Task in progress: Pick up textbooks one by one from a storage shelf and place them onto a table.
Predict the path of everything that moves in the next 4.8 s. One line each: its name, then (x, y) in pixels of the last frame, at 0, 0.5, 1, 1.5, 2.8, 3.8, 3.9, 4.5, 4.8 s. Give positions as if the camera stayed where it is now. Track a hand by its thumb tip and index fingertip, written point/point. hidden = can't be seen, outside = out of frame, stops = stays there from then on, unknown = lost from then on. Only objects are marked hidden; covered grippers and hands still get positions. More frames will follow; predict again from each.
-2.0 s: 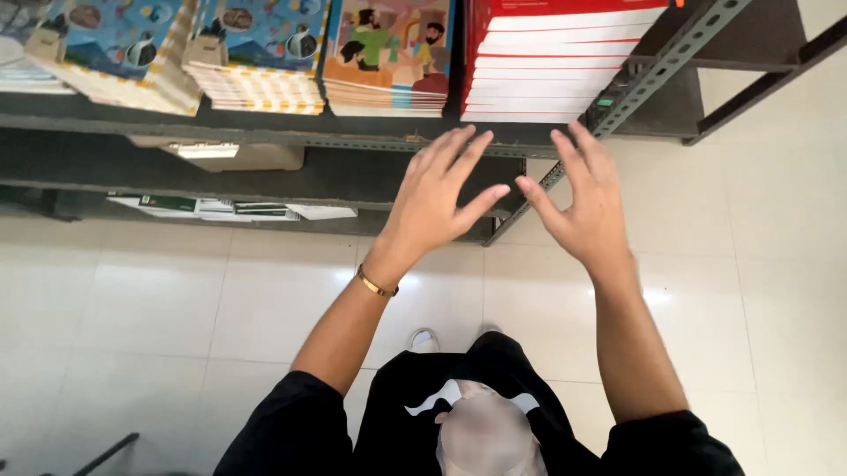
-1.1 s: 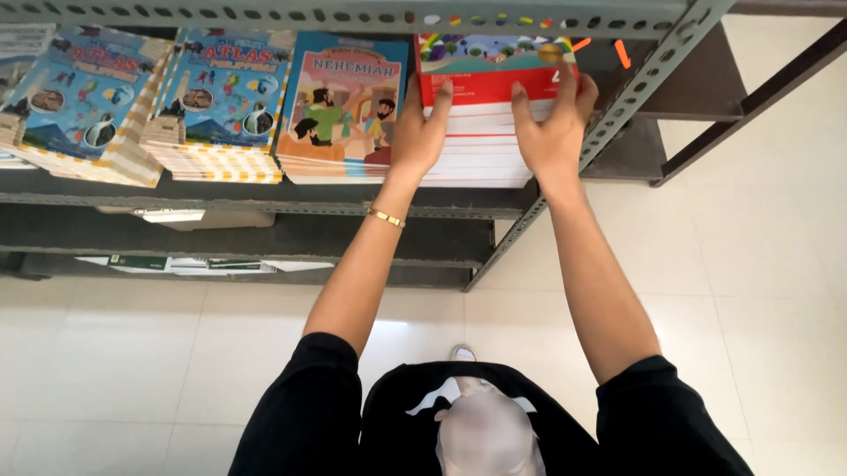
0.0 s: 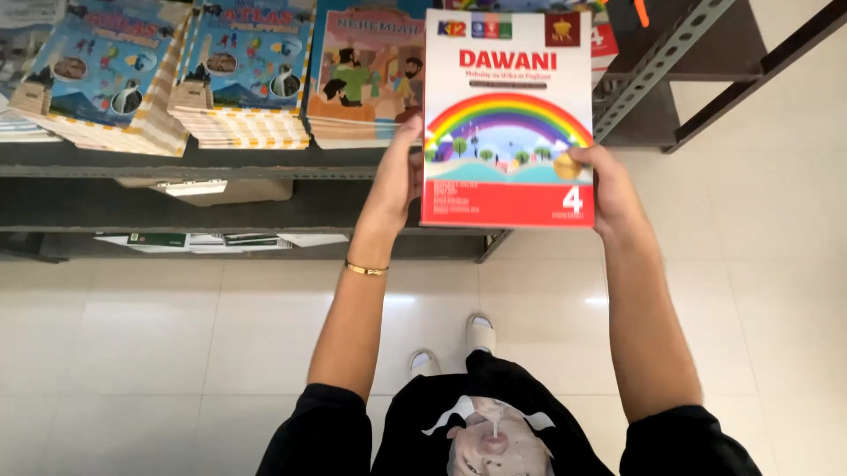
red and white Dawani textbook: (508, 118) (468, 211) (334, 321) outside outside outside outside outside outside
left hand: (415, 121)/(435, 124) (394, 201)/(408, 211) (269, 340)/(293, 335) outside outside outside outside outside outside
right hand: (577, 147)/(560, 142) (515, 201)/(514, 187) (381, 276)/(383, 262) outside outside outside outside outside outside

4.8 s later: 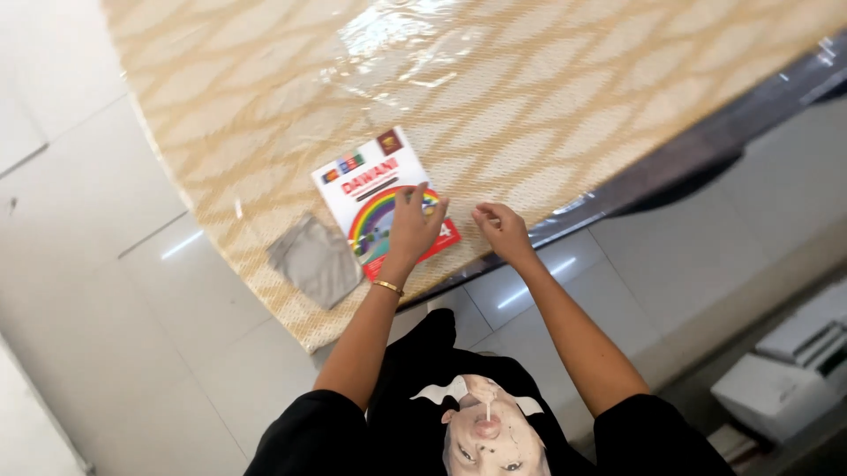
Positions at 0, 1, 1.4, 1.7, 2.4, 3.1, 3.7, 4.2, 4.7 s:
left hand: (445, 201)/(424, 184) outside outside outside outside outside outside outside outside
right hand: (476, 214)/(479, 207) outside outside outside outside outside outside outside outside

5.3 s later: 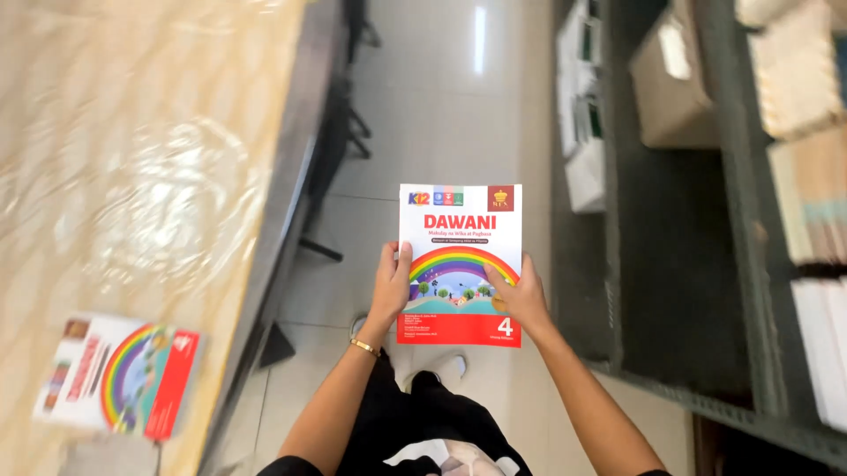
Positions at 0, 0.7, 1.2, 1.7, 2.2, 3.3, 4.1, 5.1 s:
red and white Dawani textbook: (461, 264) (174, 314) (119, 340) (94, 336) (91, 335) (76, 334) (29, 367) hidden
left hand: (405, 245)/(408, 249) (169, 332)/(190, 334) (136, 367)/(140, 366) (115, 368)/(100, 372) (126, 366)/(107, 371) (88, 362)/(61, 369) (230, 265)/(233, 260) (542, 298)/(543, 291)
right hand: (487, 267)/(504, 258) (235, 288)/(250, 265) (175, 307)/(187, 283) (173, 298)/(170, 264) (169, 298)/(170, 275) (161, 288)/(162, 263) (257, 275)/(260, 265) (546, 307)/(548, 293)

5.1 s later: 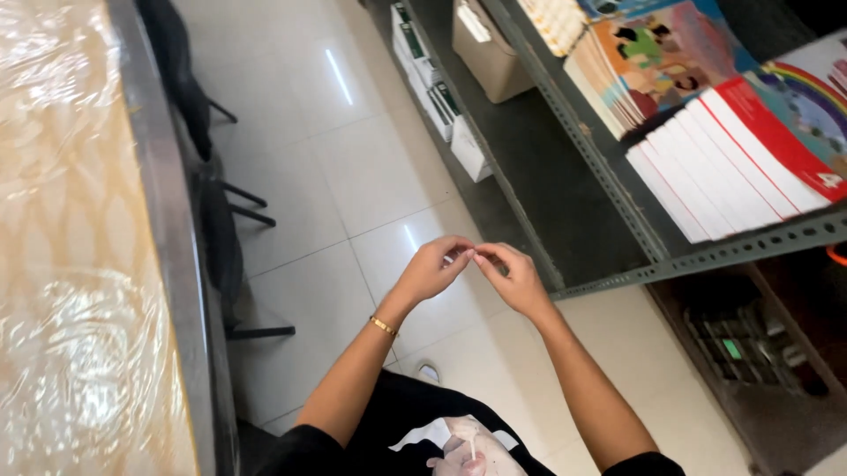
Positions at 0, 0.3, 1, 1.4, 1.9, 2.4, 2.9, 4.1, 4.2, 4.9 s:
red and white Dawani textbook: (807, 116) (807, 116) (807, 116) outside (843, 140) (698, 161) (515, 220) (196, 357) (170, 374) outside
left hand: (470, 253)/(471, 248) (544, 234)/(540, 228) (690, 207)/(691, 154) (696, 209)/(708, 183) (710, 178)/(703, 168) (633, 153)/(628, 160) (488, 192)/(482, 207) (173, 375)/(185, 374) (154, 395)/(162, 393) outside
right hand: (479, 259)/(477, 248) (545, 245)/(546, 232) (716, 241)/(761, 232) (693, 253)/(770, 257) (766, 268)/(842, 273) (685, 272)/(734, 283) (546, 252)/(550, 256) (254, 333)/(265, 316) (232, 343)/(241, 326) (82, 428)/(92, 405)

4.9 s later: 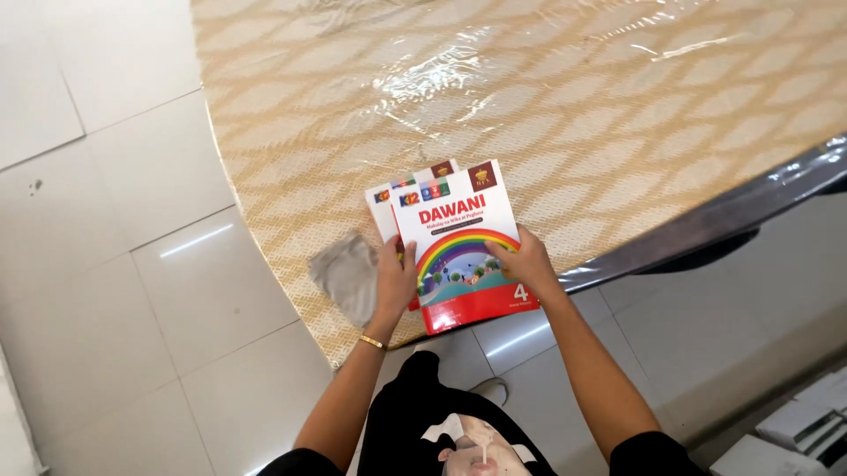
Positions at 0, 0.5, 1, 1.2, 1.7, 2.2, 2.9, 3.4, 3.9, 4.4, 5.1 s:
red and white Dawani textbook: (463, 247) (441, 230) (441, 230) (444, 228) (460, 224) stops
left hand: (413, 244)/(400, 237) (406, 245)/(386, 239) (403, 241)/(388, 227) (408, 240)/(385, 225) (563, 282)/(565, 267) (706, 438)/(708, 428) outside outside outside outside outside
right hand: (488, 244)/(501, 235) (472, 232)/(483, 220) (472, 230)/(486, 210) (474, 229)/(487, 210) (552, 282)/(556, 274) (678, 430)/(679, 424) outside outside outside outside outside

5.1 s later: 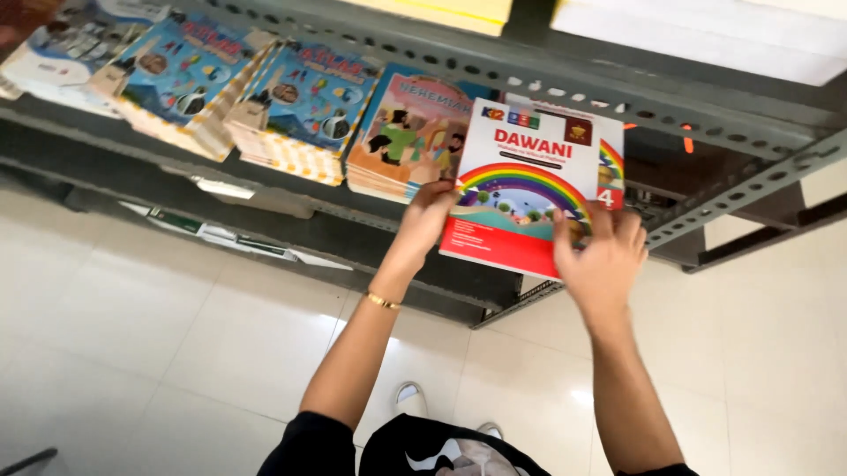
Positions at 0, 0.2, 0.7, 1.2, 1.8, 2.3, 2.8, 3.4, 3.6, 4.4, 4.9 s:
red and white Dawani textbook: (524, 188) (515, 189) (454, 287) (349, 420) outside outside outside outside outside outside outside
left hand: (451, 192)/(453, 186) (468, 187)/(464, 177) (408, 248)/(416, 256) (306, 408)/(317, 406) outside outside outside outside outside outside outside
right hand: (558, 217)/(588, 203) (548, 217)/(618, 187) (498, 265)/(509, 259) (388, 361)/(396, 352) outside outside outside outside outside outside outside

